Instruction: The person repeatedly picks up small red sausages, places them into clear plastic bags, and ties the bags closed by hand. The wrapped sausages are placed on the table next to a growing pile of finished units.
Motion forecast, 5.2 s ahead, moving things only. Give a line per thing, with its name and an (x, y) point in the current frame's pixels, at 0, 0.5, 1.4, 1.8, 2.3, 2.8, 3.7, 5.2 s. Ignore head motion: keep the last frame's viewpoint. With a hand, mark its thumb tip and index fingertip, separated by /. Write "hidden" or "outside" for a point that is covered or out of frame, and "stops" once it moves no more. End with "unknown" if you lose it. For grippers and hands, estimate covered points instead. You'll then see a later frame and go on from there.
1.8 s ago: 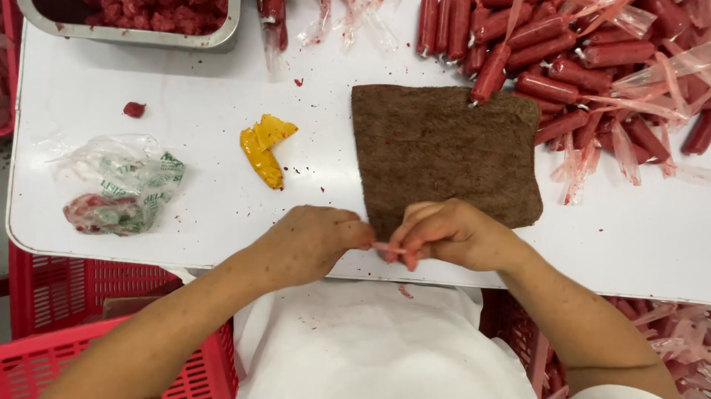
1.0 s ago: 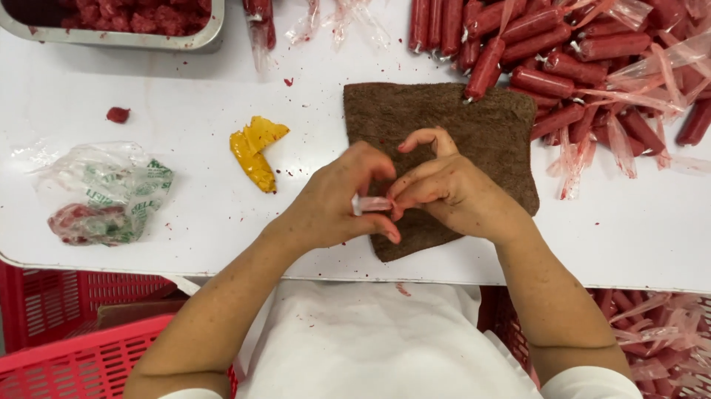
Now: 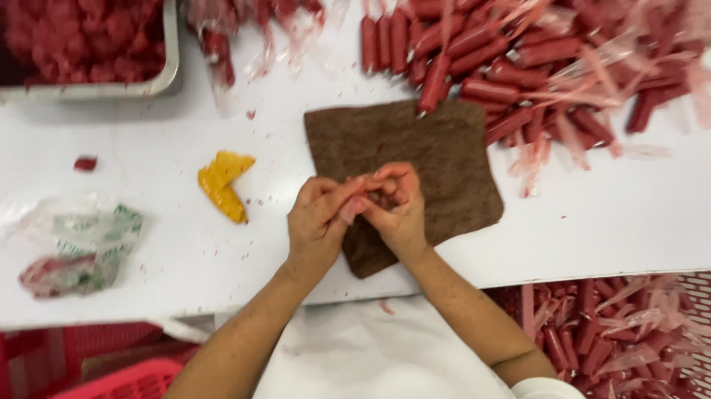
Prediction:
red sausage in clear plastic wrap: (372, 199) (360, 224) hidden hidden hidden hidden hidden hidden
red sausage in clear plastic wrap: hidden outside outside (341, 161) (360, 179) (356, 210) (327, 211) (36, 280)
left hand: (355, 197)/(355, 179) (342, 158)/(354, 161) outside (328, 157)/(329, 158) (332, 157)/(324, 166) (297, 132)/(306, 110) (336, 219)/(330, 221) (84, 295)/(137, 285)
right hand: (357, 198)/(378, 173) (350, 199)/(349, 214) (368, 197)/(352, 181) (329, 176)/(333, 123) (346, 187)/(351, 161) (375, 171)/(359, 155) (362, 205)/(347, 195) (172, 65)/outside

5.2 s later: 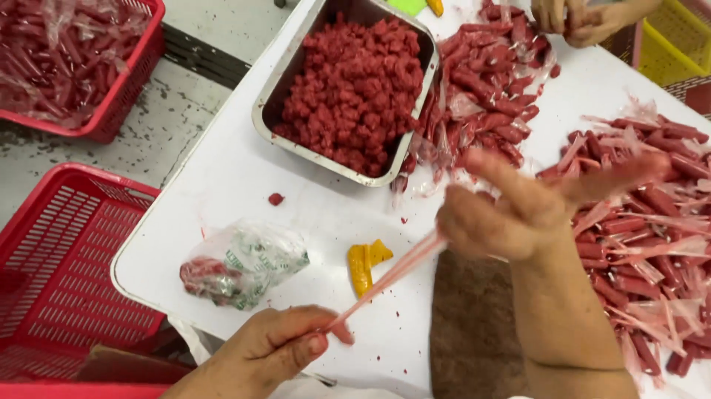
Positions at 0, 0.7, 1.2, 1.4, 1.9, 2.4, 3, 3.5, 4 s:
red sausage in clear plastic wrap: (331, 328) (442, 238) (523, 336) (464, 328) (479, 386) (479, 362) (476, 354) (482, 365) (483, 388)
left hand: (326, 346)/(346, 351) (464, 230)/(476, 228) (474, 352)/(498, 366) (453, 375)/(458, 389) (469, 374)/(473, 378) (469, 362)/(471, 340) (482, 386)/(481, 358) (487, 349)/(482, 362) (485, 372)/(485, 379)
right hand: (483, 231)/(522, 156) (440, 233)/(414, 221) (511, 330)/(507, 334) (445, 361)/(438, 351) (519, 397)/outside (481, 371)/(475, 369) (471, 345)/(477, 334) (468, 351)/(465, 338) (470, 379)/(459, 368)

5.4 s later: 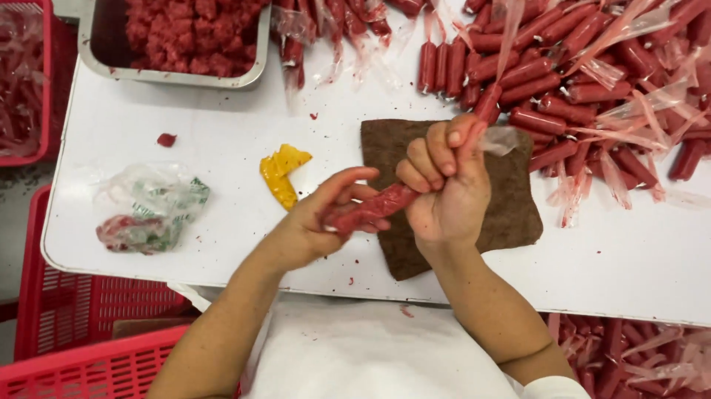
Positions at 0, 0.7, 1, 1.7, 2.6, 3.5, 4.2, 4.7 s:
red sausage in clear plastic wrap: (375, 207) (363, 221) (352, 225) (300, 225) (294, 244) (376, 160) (406, 221) (401, 263)
left hand: (357, 236)/(372, 175) (365, 229)/(341, 238) (357, 231)/(339, 218) (261, 228)/(271, 170) (280, 187)/(272, 177) (367, 168)/(375, 142) (398, 200)/(411, 207) (336, 237)/(356, 248)
right hand: (484, 126)/(454, 142) (389, 212)/(365, 199) (368, 199)/(364, 212) (289, 192)/(304, 175) (238, 95)/(239, 89) (343, 176)/(332, 187) (408, 221)/(406, 239) (371, 249)/(370, 248)

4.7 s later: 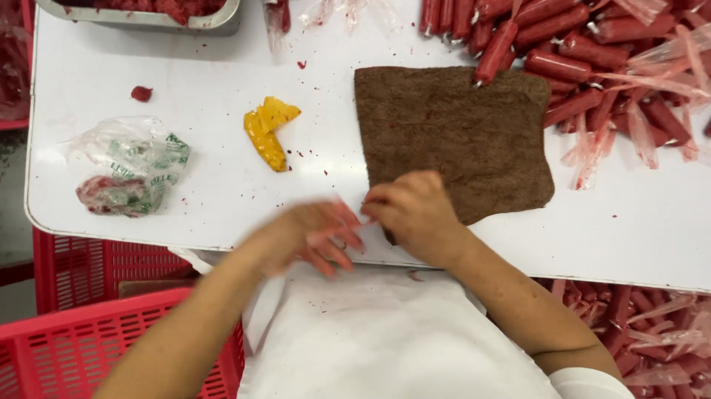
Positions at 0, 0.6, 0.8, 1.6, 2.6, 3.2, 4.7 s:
red sausage in clear plastic wrap: (403, 227) (396, 279) (388, 193) (414, 206) (419, 208) outside hidden
red sausage in clear plastic wrap: hidden hidden hidden hidden hidden outside (379, 191)
left hand: (333, 199)/(354, 211) (381, 243)/(390, 247) (418, 216)/(419, 227) (428, 235)/(409, 205) (430, 141)/(436, 154) outside (364, 162)/(379, 135)
right hand: (370, 212)/(370, 211) (427, 268)/(426, 268) (423, 195)/(424, 200) (422, 212)/(408, 212) (415, 183)/(410, 182) (489, 148)/(487, 121) (470, 105)/(450, 127)

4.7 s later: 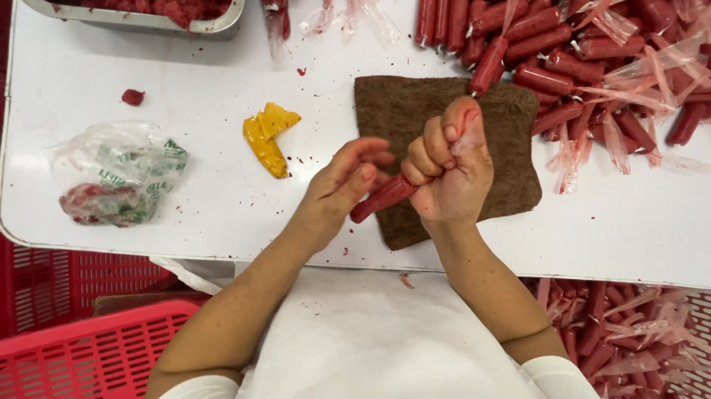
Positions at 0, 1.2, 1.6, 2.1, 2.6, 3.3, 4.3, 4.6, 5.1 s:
red sausage in clear plastic wrap: (386, 196) (402, 187) (381, 240) (390, 150) (394, 201) (391, 190) (409, 184) outside outside
left hand: (371, 167)/(381, 141) (343, 210)/(358, 165) (377, 261)/(372, 270) (419, 188)/(420, 203) (423, 216)/(404, 183) (419, 202)/(400, 183) (405, 88)/(409, 88) outside outside
right hand: (475, 113)/(455, 134) (399, 190)/(394, 194) (403, 251)/(388, 265) (418, 169)/(417, 167) (407, 200)/(399, 192) (403, 181)/(400, 179) (418, 124)/(406, 137) outside (421, 178)/(401, 149)

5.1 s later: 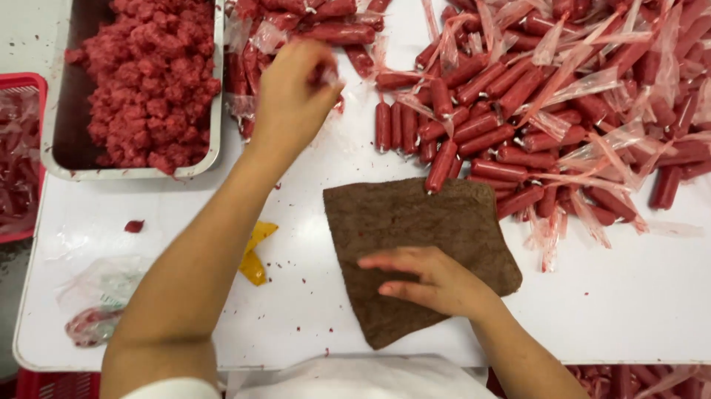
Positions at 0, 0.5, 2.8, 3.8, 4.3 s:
red sausage in clear plastic wrap: (322, 75) (324, 292) (194, 351) (370, 277) (368, 325)
left hand: (334, 85)/(335, 75) (315, 297)/(301, 251) (206, 309)/(205, 310) (339, 315)/(361, 324) (370, 318)/(380, 322)
right hand: (381, 290)/(362, 261) (385, 219)/(362, 243) (101, 108)/outside (360, 309)/(349, 301) (402, 332)/(408, 334)

